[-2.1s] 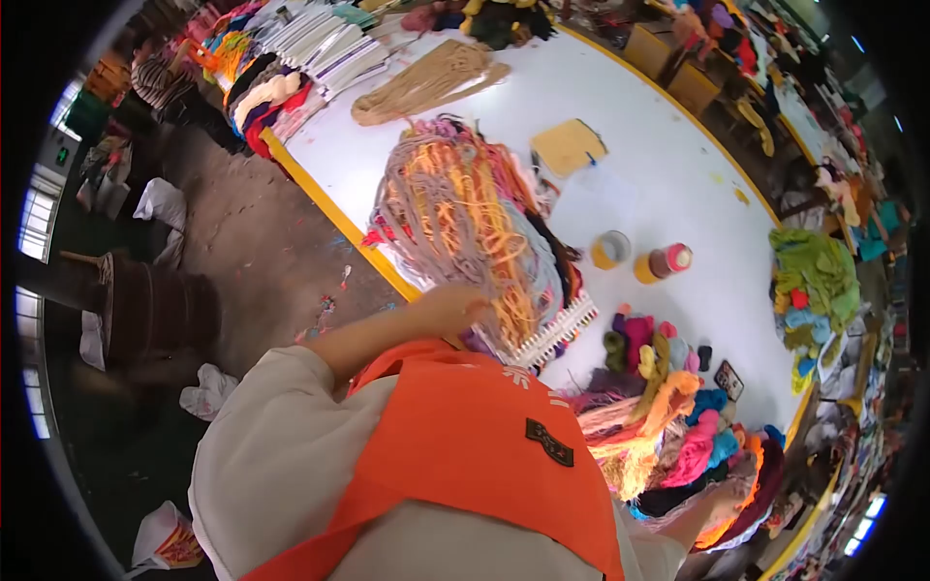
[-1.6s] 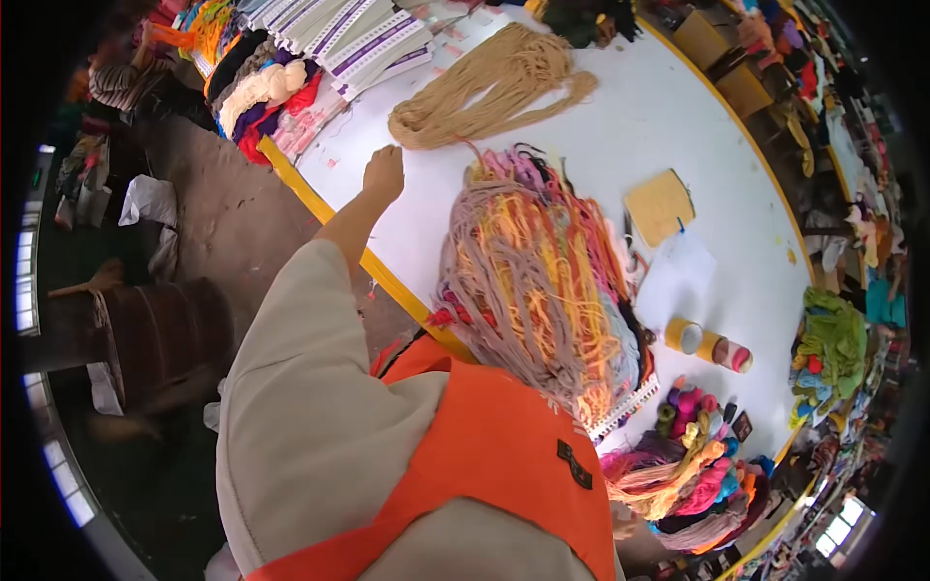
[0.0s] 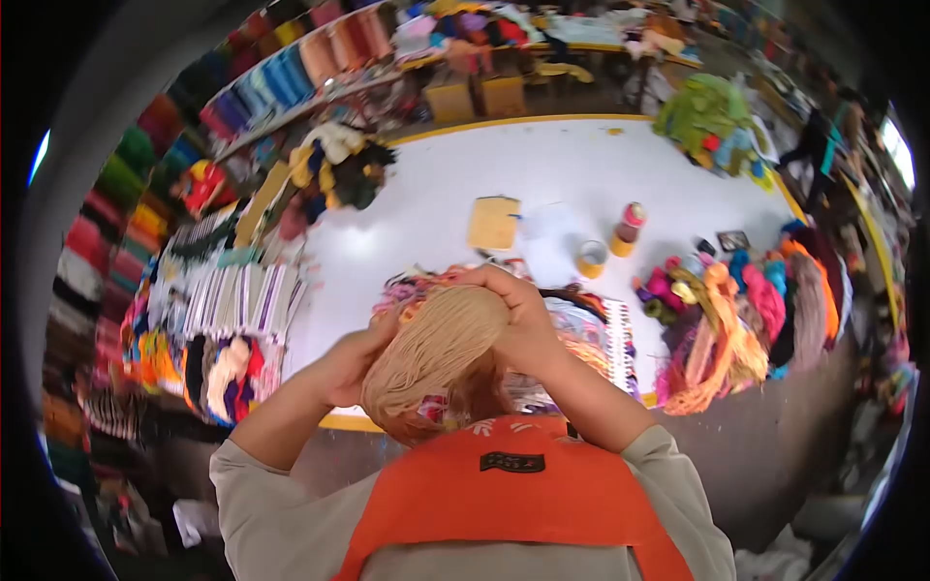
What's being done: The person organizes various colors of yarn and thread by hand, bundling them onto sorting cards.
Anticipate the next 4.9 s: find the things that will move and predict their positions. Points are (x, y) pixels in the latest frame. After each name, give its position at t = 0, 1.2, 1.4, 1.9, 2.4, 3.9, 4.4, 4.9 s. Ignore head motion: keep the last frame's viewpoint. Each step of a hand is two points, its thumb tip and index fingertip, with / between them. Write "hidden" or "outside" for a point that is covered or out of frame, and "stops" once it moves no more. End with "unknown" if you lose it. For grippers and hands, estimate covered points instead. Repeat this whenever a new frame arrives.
beige yarn skein: (433, 353) (666, 405) (692, 398) (813, 391) (829, 307) (812, 293) stops
stack of white sorting cards with multicolored threads: (570, 337) (570, 337) (570, 337) (570, 337) (570, 337) (473, 290) (437, 367) (426, 366)
left hand: (411, 335)/(441, 364) (699, 451)/(703, 456) (742, 430)/(737, 423) (851, 369)/(854, 345) (685, 376)/(680, 374) (371, 322)/(371, 305) (394, 402)/(395, 402) (434, 392)/(437, 383)
right hand: (453, 334)/(449, 301) (736, 444)/(750, 419) (758, 423)/(772, 405) (832, 402)/(842, 390) (851, 275)/(856, 275) (551, 172)/(538, 179) (479, 349)/(478, 346) (449, 370)/(435, 342)

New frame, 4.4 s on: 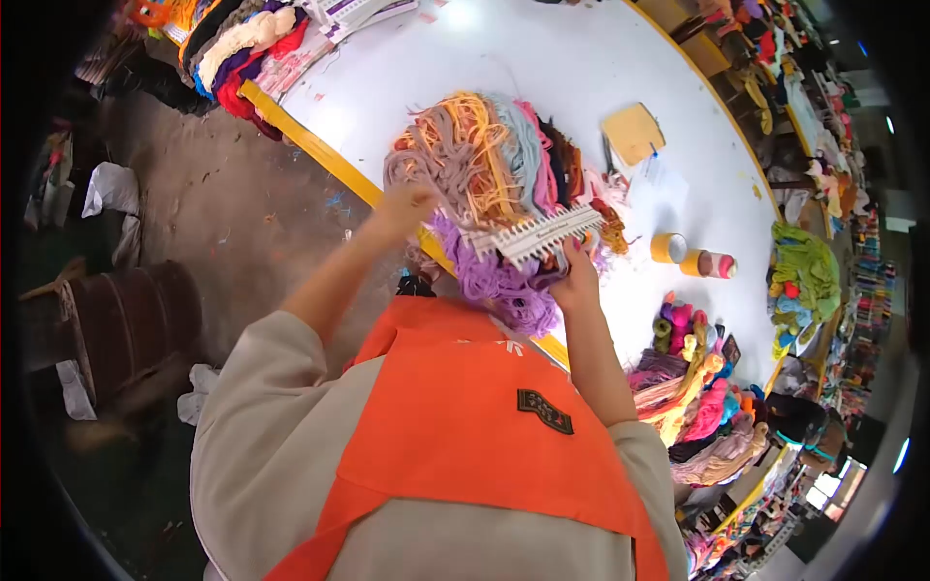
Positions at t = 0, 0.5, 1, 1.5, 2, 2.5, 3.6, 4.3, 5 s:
stack of white sorting cards with multicolored threads: (501, 203) (493, 191) (490, 186) (507, 213) (515, 196) (483, 150) (483, 150) (462, 147) (490, 140)
stack of white sorting cards with multicolored threads: hidden hidden (574, 244) (705, 481) (559, 299) (508, 246) (656, 433) (491, 207) (674, 488)
left hand: (442, 206)/(437, 203) (503, 240)/(509, 230) (542, 208)/(553, 207) (541, 110)/(556, 101) (502, 206)/(489, 211) (360, 218)/(368, 227) (452, 77)/(457, 82) (430, 155)/(440, 150) (499, 66)/(491, 66)
right hand: (569, 237)/(566, 231) (538, 233)/(549, 194) (599, 277)/(620, 260) (720, 519)/(732, 502) (599, 305)/(595, 285) (537, 242)/(534, 225) (694, 454)/(708, 426) (525, 208)/(520, 187) (703, 516)/(721, 491)

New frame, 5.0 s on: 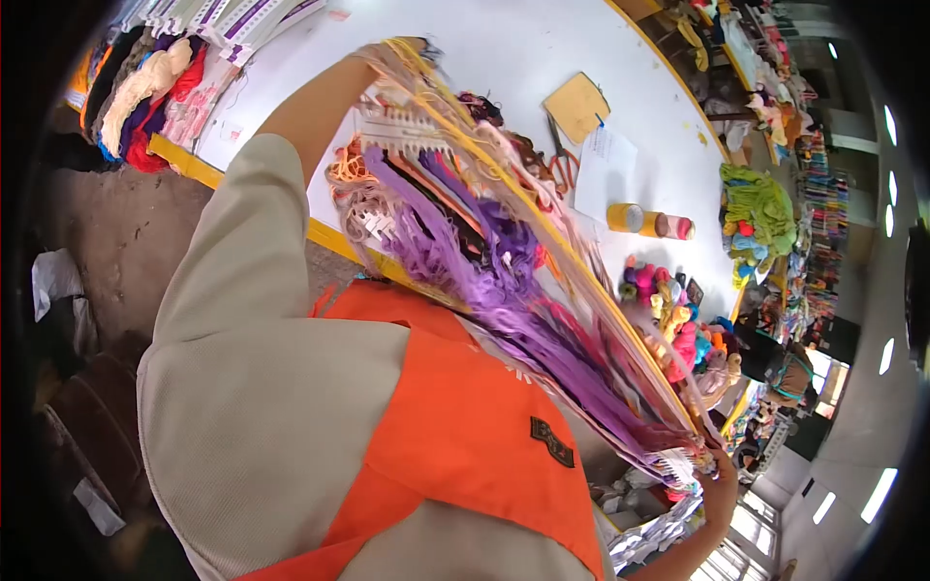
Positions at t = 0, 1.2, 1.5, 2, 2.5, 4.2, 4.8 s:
stack of white sorting cards with multicolored threads: (436, 174) (436, 174) (436, 174) (436, 174) (436, 174) (436, 174) (413, 171)
stack of white sorting cards with multicolored threads: (668, 458) (671, 433) (663, 448) (648, 435) (659, 449) (602, 371) (529, 296)
left hand: (435, 69)/(424, 67) (461, 216)/(464, 206) (491, 244)/(490, 239) (494, 115)/(500, 115) (248, 13)/(238, 14) (185, 120)/(183, 119) (385, 184)/(395, 158)
right hand: (697, 477)/(709, 455) (692, 452)/(699, 434) (685, 464)/(694, 448) (672, 453)/(681, 436) (675, 467)/(685, 449) (634, 395)/(638, 372) (576, 288)/(567, 273)

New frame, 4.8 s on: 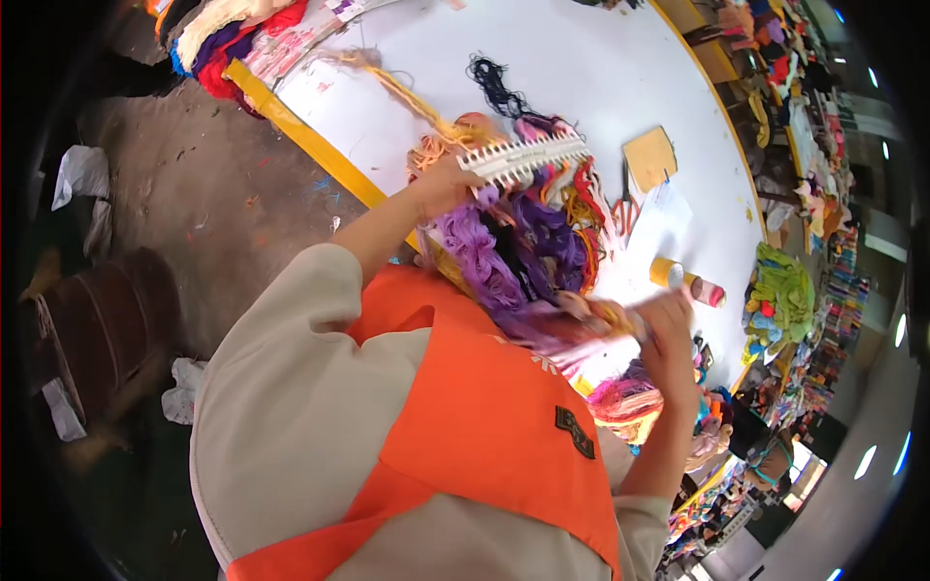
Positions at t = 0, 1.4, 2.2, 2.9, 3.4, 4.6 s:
stack of white sorting cards with multicolored threads: (516, 182) (519, 169) (519, 169) (501, 177) (501, 200) (501, 200)
stack of white sorting cards with multicolored threads: (599, 327) (665, 501) (677, 459) (525, 262) (513, 263) (684, 485)
left hand: (483, 185)/(497, 162) (471, 19)/(469, 17) (325, 133)/(338, 118) (507, 242)/(498, 231) (307, 147)/(323, 147) (420, 20)/(428, 18)
right hand: (640, 330)/(637, 315) (677, 524)/(692, 513) (699, 479)/(711, 463) (573, 246)/(554, 235) (574, 255)/(547, 237) (693, 508)/(717, 483)

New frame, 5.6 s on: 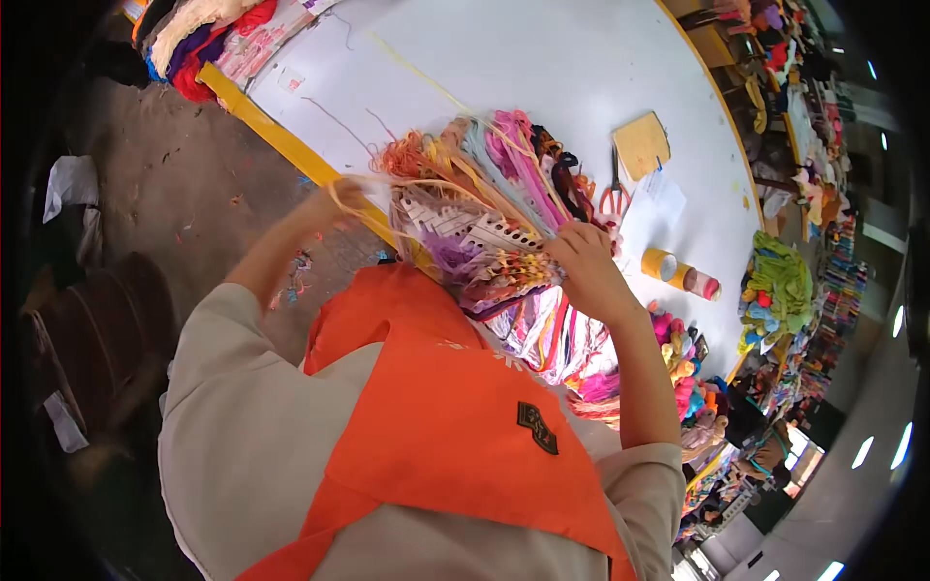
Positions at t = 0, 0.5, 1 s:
stack of white sorting cards with multicolored threads: (477, 203) (511, 250) (500, 207)
stack of white sorting cards with multicolored threads: (513, 272) (627, 369) (674, 510)
left hand: (362, 216)/(373, 201) (529, 222)/(546, 212) (417, 42)/(425, 39)
right hand: (570, 270)/(549, 252) (661, 417)/(665, 395) (682, 532)/(707, 513)

